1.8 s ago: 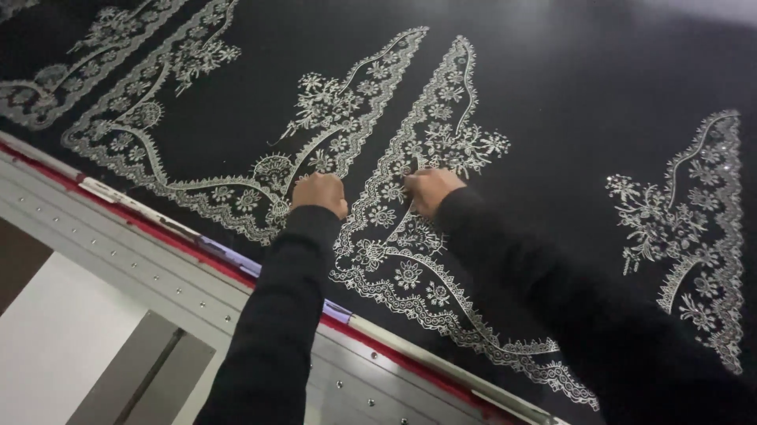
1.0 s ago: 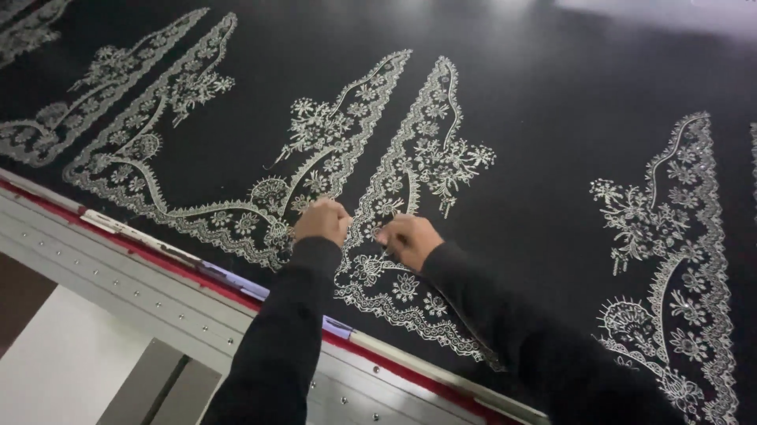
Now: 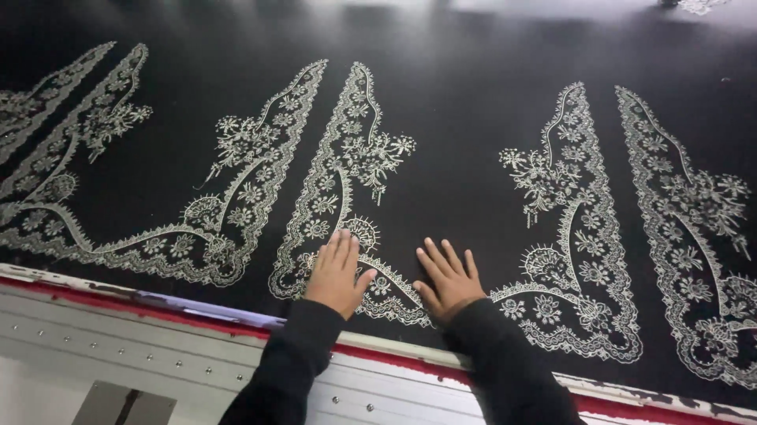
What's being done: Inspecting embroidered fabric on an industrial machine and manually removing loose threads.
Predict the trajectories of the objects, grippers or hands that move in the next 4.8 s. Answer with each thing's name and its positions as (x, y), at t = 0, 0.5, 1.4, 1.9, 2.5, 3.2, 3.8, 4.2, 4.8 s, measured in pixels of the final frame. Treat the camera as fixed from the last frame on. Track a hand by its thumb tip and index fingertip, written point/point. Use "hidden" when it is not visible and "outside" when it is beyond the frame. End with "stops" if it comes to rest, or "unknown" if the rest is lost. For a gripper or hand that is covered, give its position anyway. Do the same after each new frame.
left hand: (375, 270)/(355, 235) (381, 308)/(389, 310) (460, 301)/(467, 301) (505, 296)/(509, 295) (558, 258)/(574, 265) (524, 408)/(528, 390) outside outside outside
right hand: (417, 283)/(419, 250) (426, 320)/(420, 309) (498, 315)/(502, 291) (547, 289)/(555, 275) (571, 275)/(536, 274) (669, 407)/(595, 385) outside outside outside

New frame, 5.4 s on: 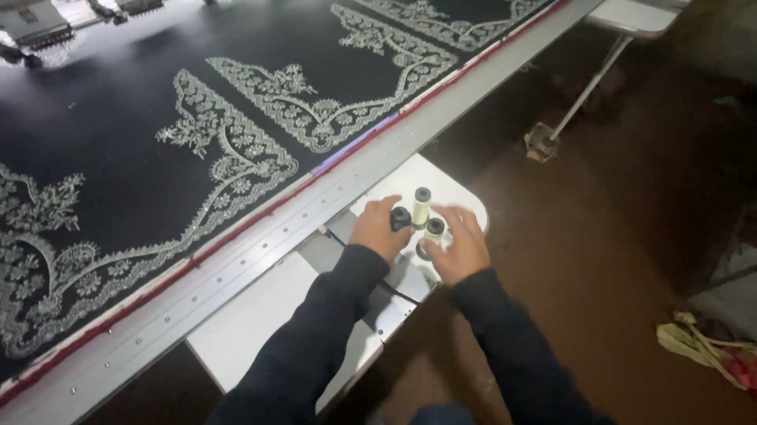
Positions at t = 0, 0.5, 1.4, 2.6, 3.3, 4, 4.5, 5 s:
black thread cone: (400, 220) (410, 219) (415, 218) (322, 345) (331, 349) stops
pale yellow thread spool: (431, 237) (425, 226) (427, 217) (351, 328) (348, 320) (379, 325) stops
pale yellow thread spool: (421, 207) (428, 201) hidden (329, 308) (338, 290) (350, 301) stops
left hand: (410, 228)/(398, 199) (414, 230)/(407, 213) (417, 232)/(408, 213) (326, 341)/(280, 323) outside outside outside outside
right hand: (422, 242)/(433, 209) (420, 233)/(411, 214) (421, 229)/(416, 210) (339, 325)/(312, 299) (349, 326)/(321, 286) outside outside outside

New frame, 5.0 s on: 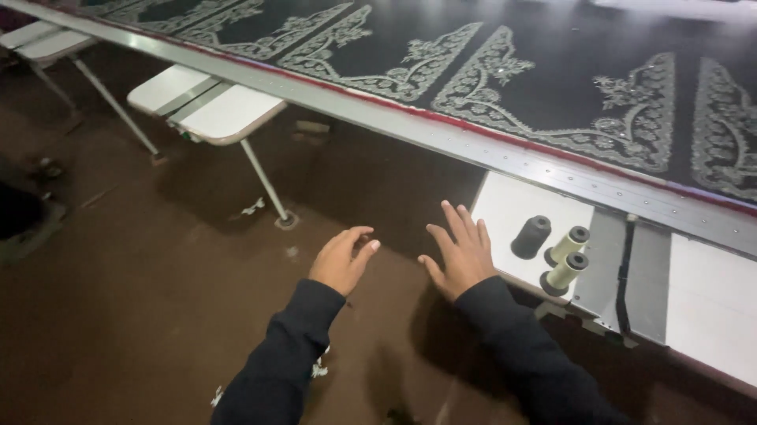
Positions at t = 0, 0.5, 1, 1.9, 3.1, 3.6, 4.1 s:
left hand: (376, 244)/(370, 232) (458, 200)/(456, 185) (629, 228)/(619, 204) outside unknown
right hand: (422, 259)/(431, 230) (489, 223)/(508, 200) (669, 274)/(706, 253) outside unknown

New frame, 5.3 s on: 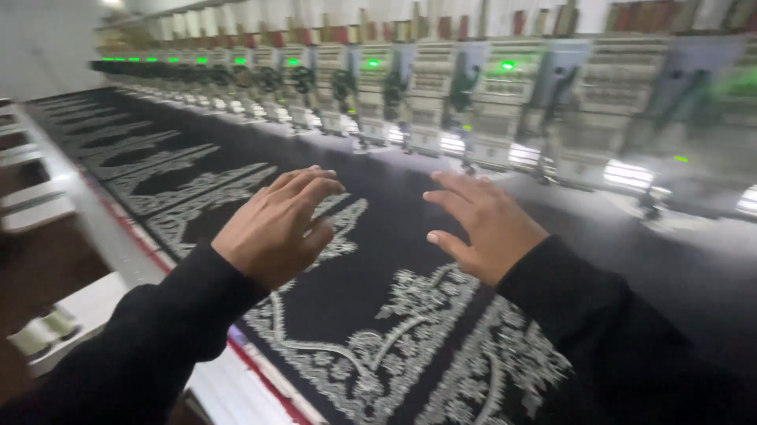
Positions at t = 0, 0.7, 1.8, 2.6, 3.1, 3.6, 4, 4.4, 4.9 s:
loose white thread: hidden hidden (600, 249) (600, 249) (607, 250) (607, 245) (606, 251) (612, 249) (614, 233)
left hand: (325, 228)/(339, 192) (498, 269)/(503, 249) (549, 270)/(549, 269) (575, 271)/(556, 253) (559, 269)/(559, 270) (569, 267)/(563, 270) (565, 277)/(560, 278) (574, 268)/(566, 283) (586, 238)/(588, 229)
right hand: (432, 237)/(425, 198) (577, 328)/(581, 304) (569, 308)/(590, 293) stops

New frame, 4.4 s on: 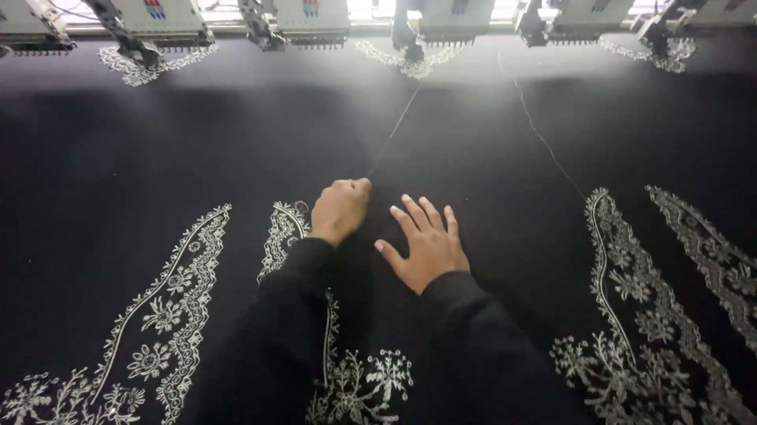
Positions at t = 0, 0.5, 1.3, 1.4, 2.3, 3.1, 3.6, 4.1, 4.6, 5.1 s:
loose white thread: (394, 130) (391, 110) hidden hidden (356, 195) (342, 249) (365, 201) (364, 228) (321, 293) (296, 333)
left hand: (361, 180)/(360, 203) (357, 142)/(355, 120) (370, 204)/(366, 188) (385, 236)/(379, 207) (352, 220)/(354, 221) (351, 164)/(354, 140) (339, 188)/(333, 205) (333, 240)/(328, 256) (269, 236)/(260, 246) (262, 302)/(282, 284)
right hand: (378, 245)/(394, 211) (380, 244)/(395, 210) (383, 238)/(397, 208) (391, 235)/(398, 210) (389, 237)/(400, 210) (388, 237)/(400, 210) (390, 239)/(400, 212) (394, 236)/(387, 205) (336, 301)/(340, 323) (317, 360)/(335, 367)

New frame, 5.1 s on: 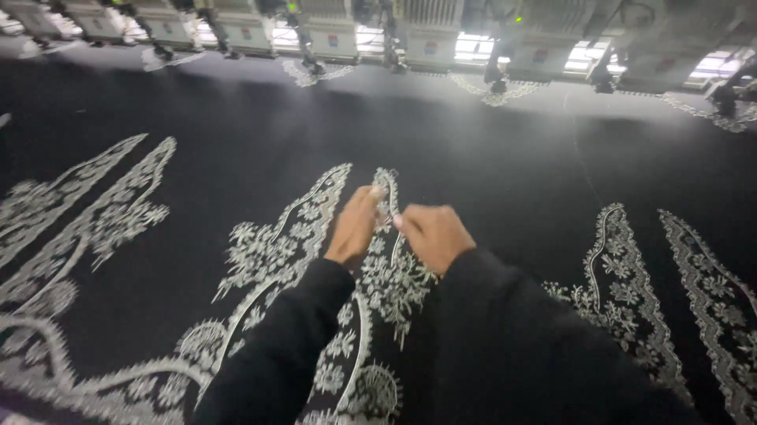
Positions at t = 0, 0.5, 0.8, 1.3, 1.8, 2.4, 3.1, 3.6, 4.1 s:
loose white thread: (388, 217) (333, 236) (198, 266) (4, 378) outside hidden hidden hidden hidden
left hand: (381, 186)/(385, 193) (313, 211)/(319, 223) (158, 242)/(172, 263) outside outside outside unknown
right hand: (401, 219)/(408, 230) (345, 226)/(348, 230) (250, 240)/(260, 233) (3, 323)/(45, 294) outside outside outside outside outside

